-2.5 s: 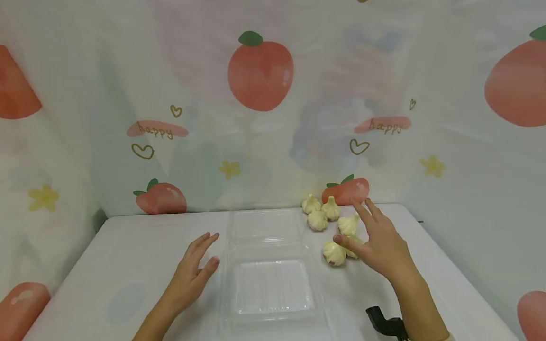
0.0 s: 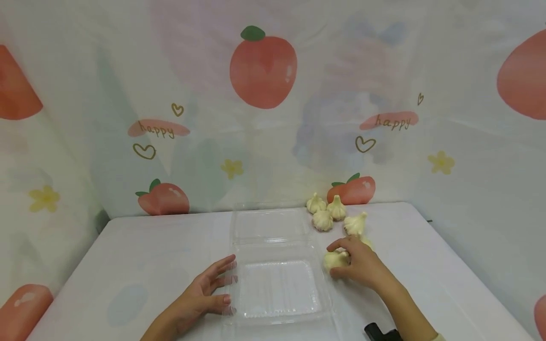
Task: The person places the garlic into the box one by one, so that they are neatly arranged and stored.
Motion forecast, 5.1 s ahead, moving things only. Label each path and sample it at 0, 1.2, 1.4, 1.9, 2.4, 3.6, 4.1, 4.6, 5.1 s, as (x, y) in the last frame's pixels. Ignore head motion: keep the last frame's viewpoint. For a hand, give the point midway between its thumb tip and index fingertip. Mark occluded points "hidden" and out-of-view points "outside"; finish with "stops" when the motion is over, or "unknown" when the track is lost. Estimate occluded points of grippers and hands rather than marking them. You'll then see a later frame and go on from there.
garlic bulb: (335, 261) (338, 250) (335, 250) (325, 254) (309, 254) (270, 267) (261, 278) (255, 290) (251, 297)
right hand: (338, 260) (339, 249) (336, 249) (327, 254) (311, 255) (273, 267) (265, 279) (258, 290) (254, 299)

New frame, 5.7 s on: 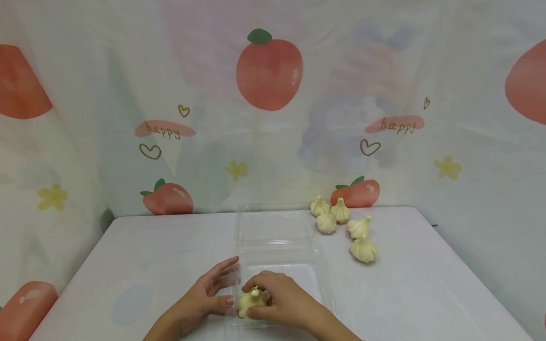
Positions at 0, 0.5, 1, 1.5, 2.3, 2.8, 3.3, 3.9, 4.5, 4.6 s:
right hand: (254, 301) (255, 298) (263, 286) (288, 259) (321, 236) (333, 230) (344, 227) (355, 223) (370, 220) (372, 221)

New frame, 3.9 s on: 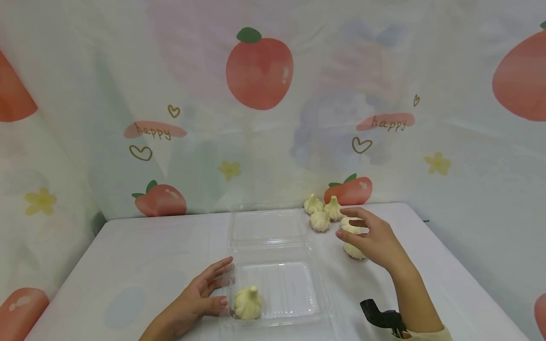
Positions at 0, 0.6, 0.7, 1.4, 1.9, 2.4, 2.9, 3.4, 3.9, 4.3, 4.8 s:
garlic bulb: (354, 249) (354, 249) (354, 249) (354, 249) (354, 249) (356, 247) (356, 246) (355, 247) (352, 247) (349, 245) (343, 241)
right hand: (348, 221) (362, 218) (364, 219) (369, 222) (369, 231) (365, 236) (362, 241) (359, 244) (355, 244) (351, 243) (345, 239)

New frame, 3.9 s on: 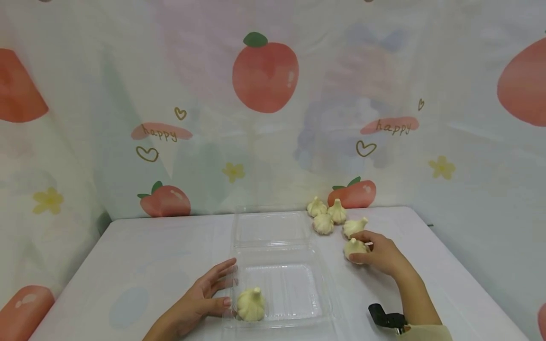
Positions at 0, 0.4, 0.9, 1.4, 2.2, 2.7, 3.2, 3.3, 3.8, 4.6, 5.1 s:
garlic bulb: (356, 250) (353, 248) (347, 244) (338, 243) (325, 245) (315, 247) (306, 251) (305, 253) (295, 260) (279, 280) (276, 279)
right hand: (358, 247) (355, 246) (348, 242) (341, 240) (328, 243) (317, 247) (308, 252) (305, 252) (295, 260) (282, 279) (282, 277)

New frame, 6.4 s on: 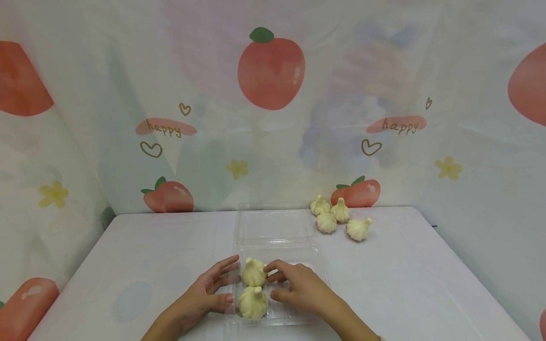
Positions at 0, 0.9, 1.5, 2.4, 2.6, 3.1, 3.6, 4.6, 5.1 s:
garlic bulb: (358, 229) (358, 229) (358, 229) (358, 229) (358, 229) (358, 229) (358, 229) (356, 228) (348, 234)
right hand: (276, 282) (301, 251) (326, 234) (348, 226) (351, 225) (358, 223) (371, 220) (370, 224) (358, 235)

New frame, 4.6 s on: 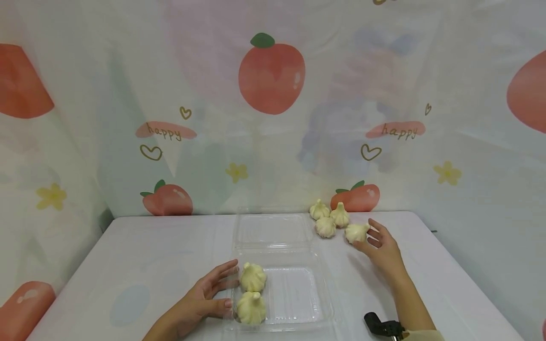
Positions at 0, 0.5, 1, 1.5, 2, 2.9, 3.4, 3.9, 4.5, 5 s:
garlic bulb: (356, 233) (347, 238) (342, 243) (338, 249) (340, 247) (337, 237) (333, 238) (329, 239) (323, 243) (317, 247)
right hand: (370, 229) (358, 240) (349, 242) (346, 244) (345, 241) (343, 234) (340, 235) (335, 237) (328, 243) (320, 247)

